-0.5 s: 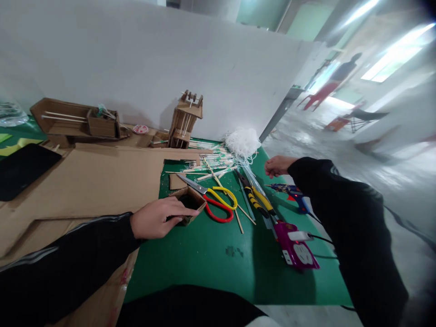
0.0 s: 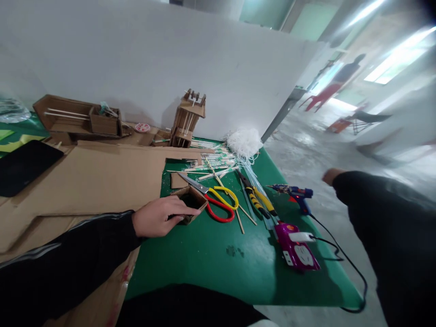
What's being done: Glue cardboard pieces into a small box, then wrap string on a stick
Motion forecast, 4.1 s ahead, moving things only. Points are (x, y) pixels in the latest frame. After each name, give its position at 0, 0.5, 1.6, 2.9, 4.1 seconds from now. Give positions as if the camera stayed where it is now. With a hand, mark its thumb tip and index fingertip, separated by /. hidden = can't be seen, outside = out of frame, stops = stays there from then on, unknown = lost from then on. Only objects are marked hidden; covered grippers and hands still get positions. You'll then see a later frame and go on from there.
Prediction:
left hand: (184, 216)/(201, 212) (183, 216)/(200, 212) (184, 217)/(202, 212) (182, 214)/(186, 204) (184, 212)/(187, 204)

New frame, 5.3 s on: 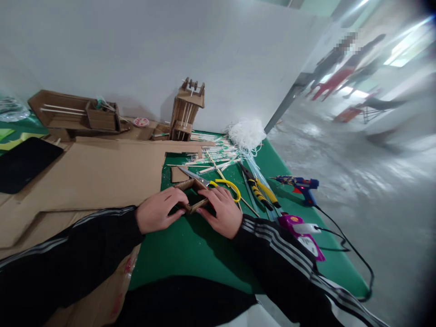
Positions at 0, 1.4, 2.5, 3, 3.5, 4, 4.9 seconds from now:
left hand: (183, 209)/(186, 205) (182, 208)/(189, 195) (170, 199)/(174, 191) (168, 196)/(175, 190) (169, 198)/(175, 190) stops
right hand: (198, 207)/(198, 193) (198, 209)/(196, 186) (208, 204)/(205, 190) stops

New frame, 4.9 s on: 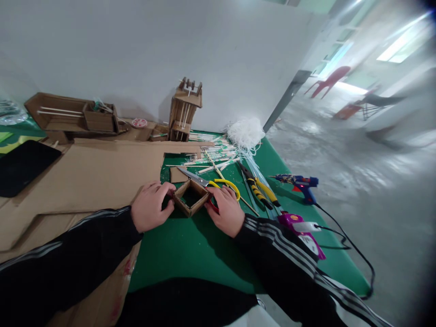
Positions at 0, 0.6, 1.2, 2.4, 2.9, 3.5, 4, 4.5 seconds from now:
small open cardboard box: (191, 197) (189, 194) (189, 195) (189, 197) (190, 204) (190, 207) stops
left hand: (170, 200)/(174, 192) (175, 204)/(178, 182) (178, 202)/(180, 196) (180, 204)/(181, 195) (179, 205)/(182, 195) (183, 219)/(185, 187) (186, 236)/(184, 190) (185, 232)/(184, 190)
right hand: (207, 202)/(204, 191) (207, 204)/(205, 184) (203, 205)/(195, 191) (198, 205)/(197, 193) (191, 219)/(196, 191) (193, 224)/(198, 185) (192, 236)/(202, 189) (194, 235)/(203, 188)

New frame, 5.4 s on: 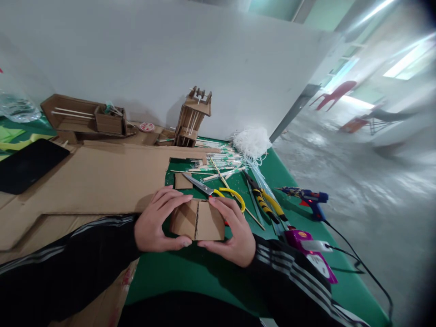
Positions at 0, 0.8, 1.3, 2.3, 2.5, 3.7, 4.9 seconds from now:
small open cardboard box: (198, 220) (198, 219) (196, 216) (195, 212) (195, 212) (196, 208) (195, 208)
left hand: (190, 239)/(192, 198) (191, 239)/(192, 198) (191, 236)/(192, 198) (192, 232)/(194, 201) (192, 231)/(194, 202) (191, 226)/(193, 198) (190, 225)/(192, 202)
right hand: (199, 243)/(209, 199) (199, 242)/(208, 199) (199, 236)/(207, 196) (202, 226)/(203, 197) (203, 226)/(202, 196) (208, 222)/(206, 192) (203, 225)/(202, 199)

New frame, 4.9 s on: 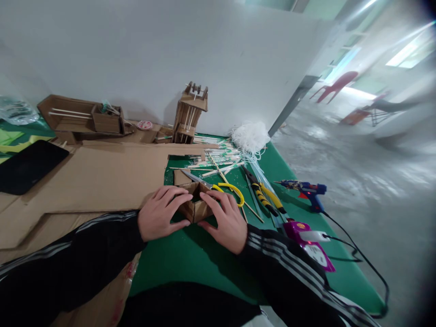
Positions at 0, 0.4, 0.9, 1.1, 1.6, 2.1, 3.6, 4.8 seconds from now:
left hand: (189, 220)/(191, 197) (188, 219)/(192, 198) (170, 210)/(185, 188) (168, 205)/(181, 187) (170, 203)/(183, 193) (170, 208)/(184, 194) (174, 213)/(189, 198) (173, 211)/(187, 198)
right hand: (202, 219)/(200, 194) (213, 216)/(201, 196) (218, 216)/(205, 197) (222, 212)/(211, 191) (220, 208)/(211, 194) (219, 209)/(211, 195) (210, 219)/(202, 199) (210, 220)/(201, 200)

